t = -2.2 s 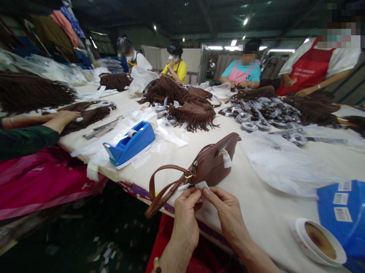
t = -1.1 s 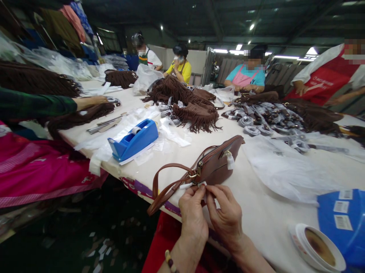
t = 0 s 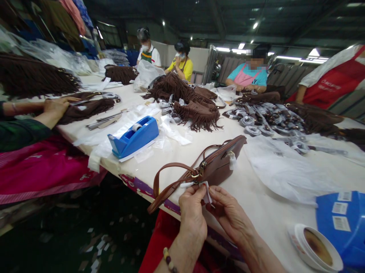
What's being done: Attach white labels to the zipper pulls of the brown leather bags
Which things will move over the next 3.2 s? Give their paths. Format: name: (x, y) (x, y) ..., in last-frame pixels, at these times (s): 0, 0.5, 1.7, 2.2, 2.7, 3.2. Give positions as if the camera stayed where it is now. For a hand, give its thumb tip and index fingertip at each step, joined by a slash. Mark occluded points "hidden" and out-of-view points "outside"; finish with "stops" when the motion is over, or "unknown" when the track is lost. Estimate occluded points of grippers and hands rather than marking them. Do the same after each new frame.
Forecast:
white paper label: (206, 190) (206, 192) (203, 185) stops
right hand: (210, 188)/(210, 190) (207, 187)/(210, 196) (210, 194)/(205, 191) (211, 197)/(204, 190) (212, 205)/(203, 192) (204, 193)/(199, 195)

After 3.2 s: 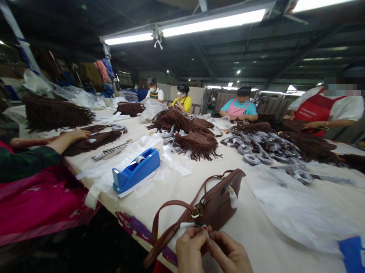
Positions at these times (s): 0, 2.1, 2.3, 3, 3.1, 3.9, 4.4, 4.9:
white paper label: (204, 228) hidden hidden (190, 239) (189, 239) (188, 229) hidden hidden
small piece of clear tape: hidden outside outside hidden hidden (207, 239) hidden hidden
right hand: (206, 237)/(201, 240) outside outside unknown

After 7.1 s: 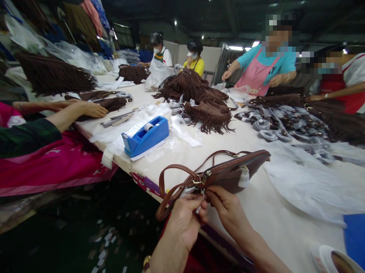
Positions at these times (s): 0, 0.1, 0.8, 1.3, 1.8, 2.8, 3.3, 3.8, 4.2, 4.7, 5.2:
white paper label: (201, 203) (200, 206) (203, 210) (204, 212) (207, 211) (203, 205) (202, 204) hidden hidden hidden (202, 207)
right hand: (209, 192)/(204, 195) (206, 192)/(205, 199) (199, 198)/(200, 199) (198, 197)/(200, 201) (199, 199)/(200, 201) (203, 194)/(203, 193) (204, 192)/(203, 192) (203, 192)/(204, 192) (206, 195)/(204, 191) (206, 191)/(204, 194) (206, 192)/(205, 197)

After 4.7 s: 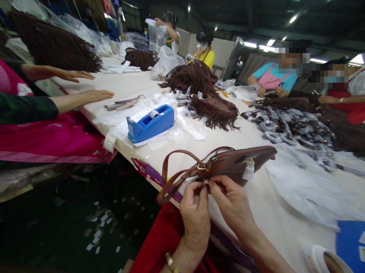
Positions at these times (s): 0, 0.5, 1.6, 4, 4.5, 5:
brown leather handbag: (238, 166) (239, 168) (239, 170) (240, 168) (256, 171) (280, 175)
white paper label: hidden (204, 197) (203, 196) hidden hidden (309, 217)
right hand: (211, 182)/(208, 185) (210, 182)/(208, 188) (206, 192)/(205, 188) (227, 182)/(226, 167) (328, 219)/(317, 210) outside

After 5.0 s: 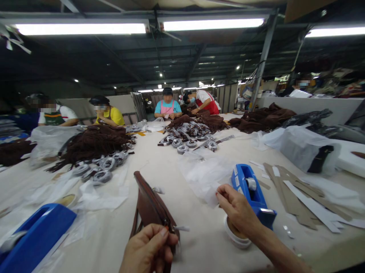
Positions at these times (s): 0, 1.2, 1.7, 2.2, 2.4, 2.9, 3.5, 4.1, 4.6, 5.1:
brown leather handbag: (153, 212) (152, 206) (151, 204) (151, 204) (150, 200) (149, 201) (144, 204) (139, 208) (138, 209) (143, 216)
white paper label: (220, 199) (180, 248) (177, 242) (176, 231) (176, 228) (174, 228) (172, 227) (167, 236) (163, 236) (162, 241)
left hand: (171, 226)/(172, 240) (172, 224)/(175, 230) (170, 221)/(172, 228) (155, 216)/(158, 207) (157, 217)/(172, 202) (156, 217)/(170, 207) (158, 225)/(170, 211) (151, 230)/(163, 218) (144, 233)/(152, 216) (161, 239)/(157, 251)
right hand: (216, 193)/(215, 199) (178, 249)/(185, 254) (175, 242)/(182, 253) (177, 227)/(180, 241) (177, 222)/(179, 238) (175, 219)/(175, 236) (172, 218)/(172, 234) (160, 229)/(161, 237) (156, 227)/(158, 234) (157, 231)/(157, 241)

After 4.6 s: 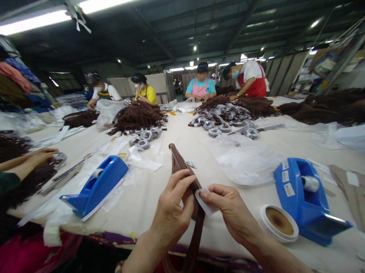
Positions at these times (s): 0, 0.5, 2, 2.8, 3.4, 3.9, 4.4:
brown leather handbag: (182, 173) (186, 180) (185, 179) (183, 178) stops
white paper label: (206, 201) (204, 205) (195, 209) (194, 207) stops
left hand: (188, 193)/(196, 182) (203, 203)/(199, 211) (197, 197)/(195, 204) (201, 204)/(199, 206) (204, 203)/(201, 203) (201, 205)/(198, 203) (199, 208)/(200, 202)
right hand: (200, 191)/(200, 198) (201, 195)/(199, 203) (203, 200)/(199, 202) (196, 198)/(201, 197) (196, 197)/(202, 195) (202, 196)/(197, 201) (200, 194)/(195, 200)

